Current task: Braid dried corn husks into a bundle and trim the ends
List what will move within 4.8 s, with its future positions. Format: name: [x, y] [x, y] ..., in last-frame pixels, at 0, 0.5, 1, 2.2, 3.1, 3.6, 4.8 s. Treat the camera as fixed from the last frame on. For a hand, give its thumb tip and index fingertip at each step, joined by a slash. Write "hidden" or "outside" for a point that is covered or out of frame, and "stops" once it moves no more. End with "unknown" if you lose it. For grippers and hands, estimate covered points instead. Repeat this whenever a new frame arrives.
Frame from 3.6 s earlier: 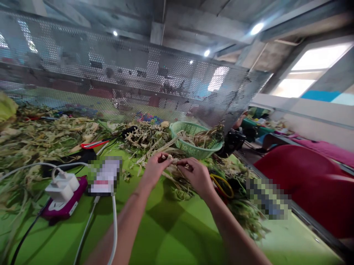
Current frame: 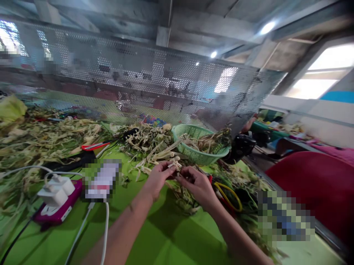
braided corn husk bundle: [176, 169] [175, 170] [169, 167] [172, 171] [172, 173] [173, 173] [177, 173]
scissors with red and yellow handles: [223, 193] [223, 193] [218, 196] [208, 184] [198, 192] [198, 192] [228, 191]
left hand: [179, 167]/[176, 166] [176, 163]/[175, 163] [170, 159]/[171, 159] [175, 165]/[173, 166] [176, 167]/[174, 167] [177, 167]/[175, 169] [176, 167]/[175, 163]
right hand: [178, 177]/[181, 177] [176, 179]/[178, 181] [219, 186]/[213, 179] [204, 188]/[199, 173] [191, 195]/[189, 177] [192, 193]/[190, 178] [190, 177]/[187, 176]

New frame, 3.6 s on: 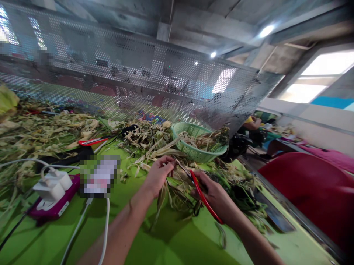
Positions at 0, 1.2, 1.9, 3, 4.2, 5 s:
braided corn husk bundle: [174, 169] [177, 169] [174, 168] [167, 164] hidden hidden
scissors with red and yellow handles: [198, 188] [220, 186] stops
left hand: [178, 163]/[175, 165] [176, 163]/[175, 160] [172, 159]/[169, 161] [155, 161]/[160, 157] [181, 171]/[179, 171] [186, 173]/[181, 174]
right hand: [192, 189]/[189, 175] [190, 173]/[186, 173] [179, 177]/[178, 177] [181, 175]/[177, 167] [187, 168]/[187, 167] [190, 167]/[190, 163]

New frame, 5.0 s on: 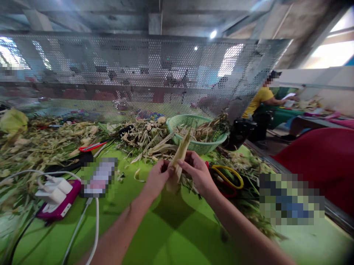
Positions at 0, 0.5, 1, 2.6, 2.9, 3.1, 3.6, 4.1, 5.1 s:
wide dried corn husk: [179, 160] [177, 162] [176, 161] [176, 162] [173, 162] [172, 161] [161, 155] [164, 153] [167, 156]
left hand: [177, 167]/[173, 168] [172, 164]/[169, 166] [173, 164]/[169, 166] [166, 169]/[168, 169] [168, 170]/[170, 169] [169, 166]/[170, 166] [162, 162]/[160, 160] [167, 161]/[167, 159] [166, 164]/[165, 161]
right hand: [179, 160]/[181, 157] [180, 166]/[177, 160] [177, 162]/[176, 161] [118, 180]/[106, 181] [111, 182]/[101, 185] [113, 179]/[102, 180] [165, 167]/[167, 164] [172, 169]/[173, 166] [168, 169]/[173, 169]

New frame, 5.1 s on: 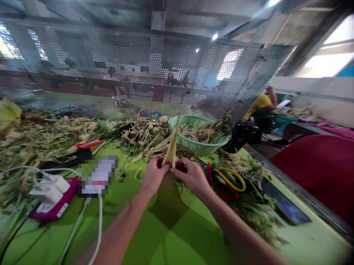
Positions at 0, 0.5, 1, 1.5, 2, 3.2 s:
wide dried corn husk: [170, 156] [169, 155] [170, 155] [171, 155] [172, 155] [171, 148]
right hand: [172, 169]/[176, 169] [175, 166]/[176, 167] [176, 168]/[177, 169] [176, 169]/[179, 172] [179, 167]/[180, 169] [182, 159]/[184, 162]

